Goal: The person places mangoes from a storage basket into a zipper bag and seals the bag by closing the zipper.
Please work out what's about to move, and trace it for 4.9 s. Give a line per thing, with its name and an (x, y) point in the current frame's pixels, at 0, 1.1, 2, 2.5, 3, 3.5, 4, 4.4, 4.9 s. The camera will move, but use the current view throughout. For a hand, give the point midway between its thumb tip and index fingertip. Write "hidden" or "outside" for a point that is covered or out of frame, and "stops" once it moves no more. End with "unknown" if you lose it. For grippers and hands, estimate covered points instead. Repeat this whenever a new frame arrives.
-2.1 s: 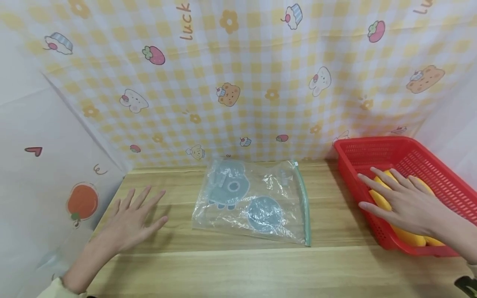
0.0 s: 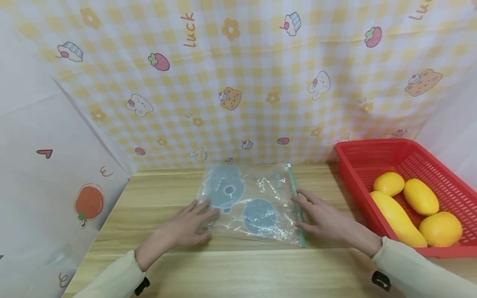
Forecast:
clear zipper bag with blue print: (249, 204) (230, 205) (230, 204) (226, 204) (227, 203) (225, 203) stops
left hand: (212, 223) (249, 210) (266, 202) (270, 202) (273, 202) (272, 200) (266, 200) (260, 197) (258, 198)
right hand: (292, 212) (274, 211) (276, 208) (274, 208) (276, 209) (275, 210) (280, 209) (285, 208) (282, 201)

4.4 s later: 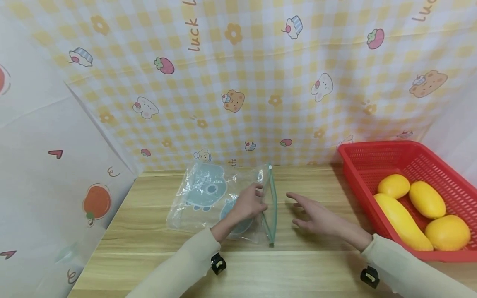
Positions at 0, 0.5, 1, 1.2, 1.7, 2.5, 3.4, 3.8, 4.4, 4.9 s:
left hand: (262, 198) (261, 198) (261, 199) (262, 199) (259, 205) (260, 210) (256, 205) (243, 199) (222, 193) (234, 206)
right hand: (288, 209) (285, 202) (280, 197) (275, 203) (274, 215) (274, 217) (277, 218) (279, 218) stops

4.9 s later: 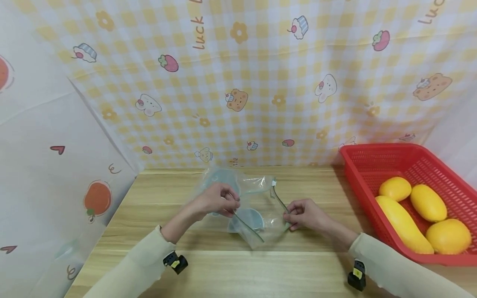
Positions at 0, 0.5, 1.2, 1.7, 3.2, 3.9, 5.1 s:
right hand: (283, 220) (286, 218) (292, 214) (297, 215) (334, 198) (355, 188) (382, 189)

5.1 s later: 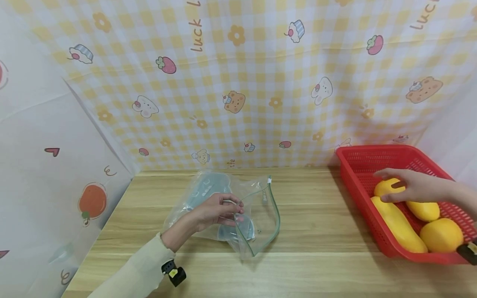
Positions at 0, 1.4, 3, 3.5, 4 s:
right hand: (377, 189) (374, 202) (371, 209) stops

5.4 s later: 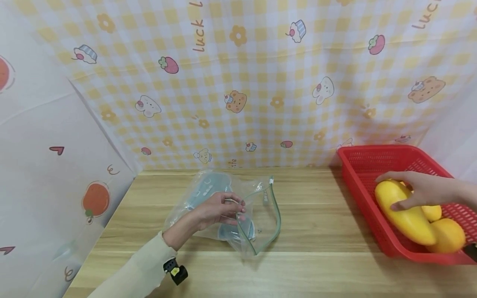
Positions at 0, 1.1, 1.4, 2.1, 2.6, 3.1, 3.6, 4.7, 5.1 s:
long yellow mango: (404, 213) (407, 198) (402, 193) (390, 187) (377, 188) (363, 192) (352, 194) (331, 198) (323, 198)
right hand: (384, 197) (392, 180) (389, 173) (382, 166) (371, 166) (353, 171) (343, 173) (323, 179) (315, 179)

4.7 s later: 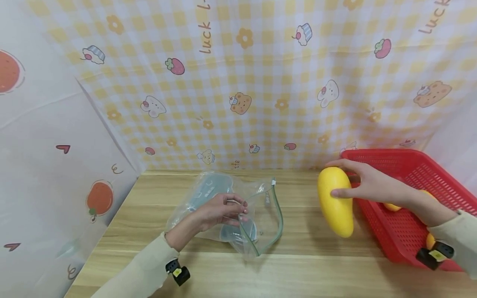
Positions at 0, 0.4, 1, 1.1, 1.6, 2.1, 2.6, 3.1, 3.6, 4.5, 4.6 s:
long yellow mango: (335, 201) (328, 201) (314, 203) (312, 203) (301, 204) (293, 202) (288, 199) (286, 199) (282, 200) (269, 206) (269, 206)
left hand: (243, 209) (243, 209) (244, 209) (244, 209) (245, 209) (245, 209) (248, 206) (250, 204) (254, 201) (251, 193) (251, 194)
right hand: (327, 181) (320, 181) (309, 183) (308, 183) (300, 184) (292, 182) (290, 182) (288, 180) (283, 183) (279, 194) (280, 193)

